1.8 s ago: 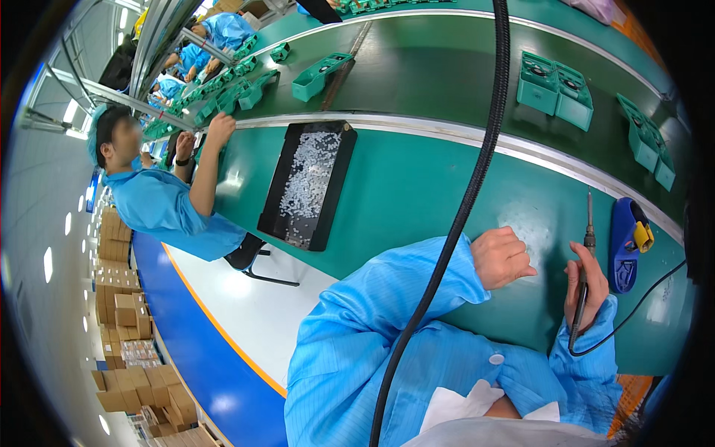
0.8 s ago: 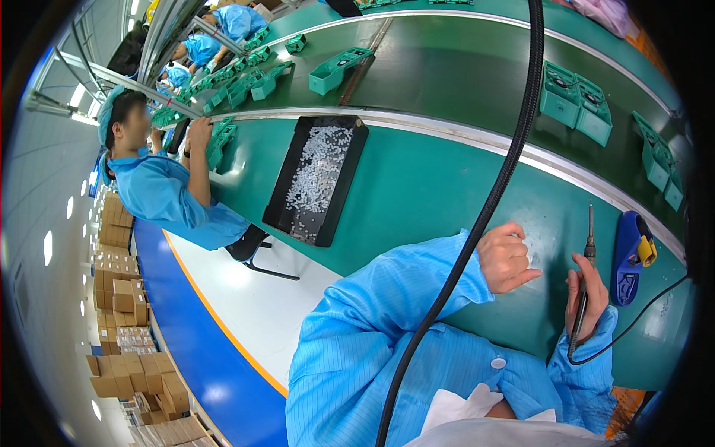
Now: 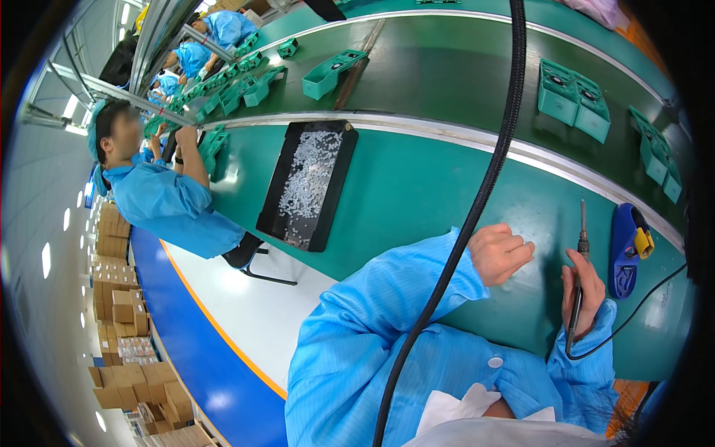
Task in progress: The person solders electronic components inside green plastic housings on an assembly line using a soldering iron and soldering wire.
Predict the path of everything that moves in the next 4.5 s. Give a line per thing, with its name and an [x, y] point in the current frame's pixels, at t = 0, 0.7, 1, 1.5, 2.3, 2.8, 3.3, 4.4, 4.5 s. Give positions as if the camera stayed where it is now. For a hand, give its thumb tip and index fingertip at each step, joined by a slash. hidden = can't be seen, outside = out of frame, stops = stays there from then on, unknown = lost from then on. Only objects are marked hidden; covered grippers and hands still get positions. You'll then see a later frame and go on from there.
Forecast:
soldering iron: [580, 279] [574, 275] [574, 267] [572, 267] [594, 271] [602, 281] [579, 298] [572, 295] [572, 295]
green plastic housing: [332, 74] [341, 66] [338, 68] [351, 58] [487, 226] [511, 243] [529, 243] stops
left hand: [524, 262]/[530, 248] [334, 93]/[330, 75] [328, 92]/[325, 77] [336, 81]/[329, 75] [493, 277]/[495, 269] [468, 294]/[492, 266] [499, 305]/[517, 288] stops
right hand: [568, 272]/[572, 251] [563, 270]/[568, 250] [562, 267]/[566, 247] [558, 268]/[562, 248] [582, 261]/[583, 245] [586, 273]/[597, 248] [550, 279]/[560, 267] [543, 275]/[549, 266] [543, 275]/[549, 266]

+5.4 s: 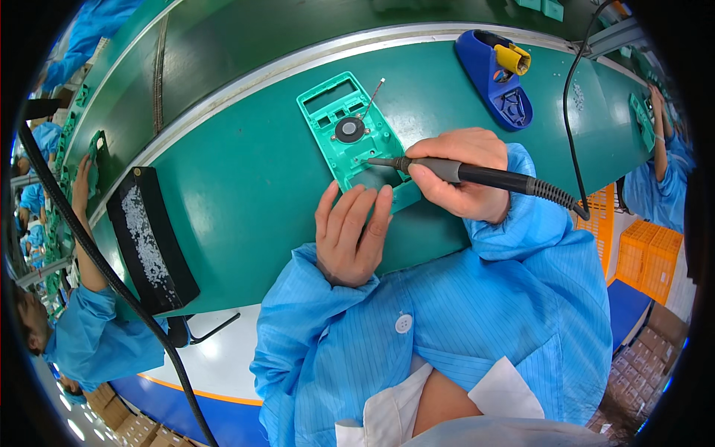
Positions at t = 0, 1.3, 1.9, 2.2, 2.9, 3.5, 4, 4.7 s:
soldering iron: [460, 172] [444, 176] [464, 125] [465, 109] [452, 107] [453, 111] stops
green plastic housing: [355, 142] [349, 137] [374, 121] [341, 16] outside stops
left hand: [384, 216]/[386, 190] [383, 215]/[385, 189] [372, 219]/[371, 189] [312, 132]/[306, 88] [320, 60]/[298, 30] [376, 145]/[371, 135] [382, 149]/[366, 146] [381, 150]/[367, 150]
right hand: [412, 171]/[412, 158] [400, 177]/[399, 160] [437, 139]/[434, 101] [442, 111]/[439, 85] [432, 114]/[429, 89] [433, 118]/[430, 96] stops

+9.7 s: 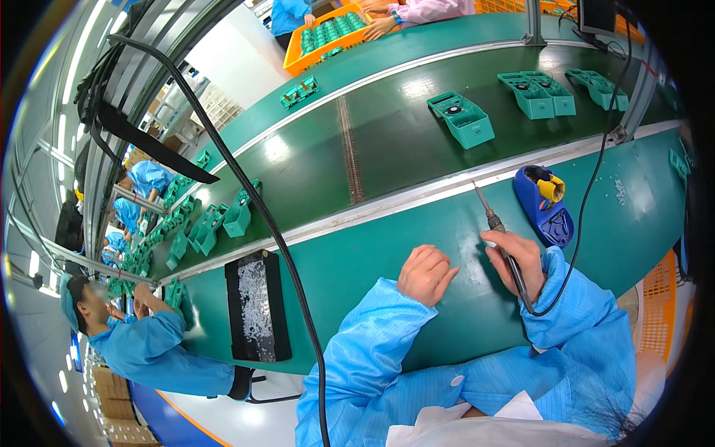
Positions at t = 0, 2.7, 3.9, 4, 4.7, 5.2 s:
left hand: [455, 271]/[447, 267] [455, 271]/[448, 269] [455, 271]/[448, 269] [456, 271]/[449, 267] [445, 268]/[440, 269] [407, 245]/[405, 240]

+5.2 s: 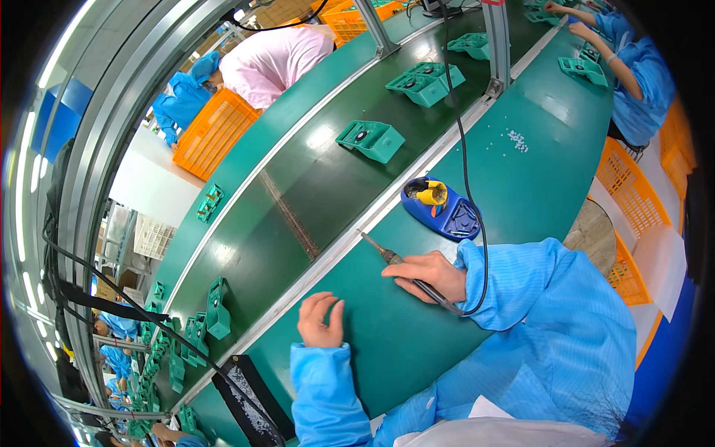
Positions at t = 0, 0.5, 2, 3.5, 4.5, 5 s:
soldering iron: [410, 274] [412, 266] [418, 262] [417, 262] [414, 259] [409, 280]
green plastic housing: [218, 310] [218, 310] [221, 323] [295, 314] [355, 303] [357, 302]
green plastic housing: [197, 339] [194, 334] [207, 326] [277, 304] [330, 323] [334, 325]
left hand: [337, 304]/[334, 301] [217, 328]/[206, 322] [217, 340]/[212, 345] [297, 302]/[284, 327] [392, 348]/[371, 325] [399, 338]/[377, 322]
right hand: [400, 284]/[387, 275] [408, 277]/[389, 269] [417, 271]/[397, 266] [411, 268]/[392, 260] [397, 273]/[382, 248] [381, 299]/[381, 291]

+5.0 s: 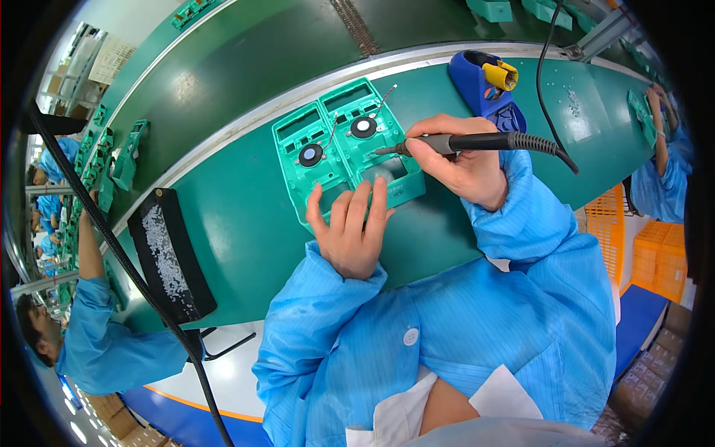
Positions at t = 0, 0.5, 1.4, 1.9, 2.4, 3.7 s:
soldering iron: [456, 143] [447, 143] [447, 146] [452, 155] [449, 158] [385, 161]
green plastic housing: [371, 141] [368, 140] [369, 140] [369, 140] hidden [355, 135]
right hand: [409, 150]/[411, 140] [403, 149]/[404, 140] [403, 151]/[403, 144] [407, 156]/[409, 148] [407, 158]/[406, 149] [340, 181]/[335, 165]

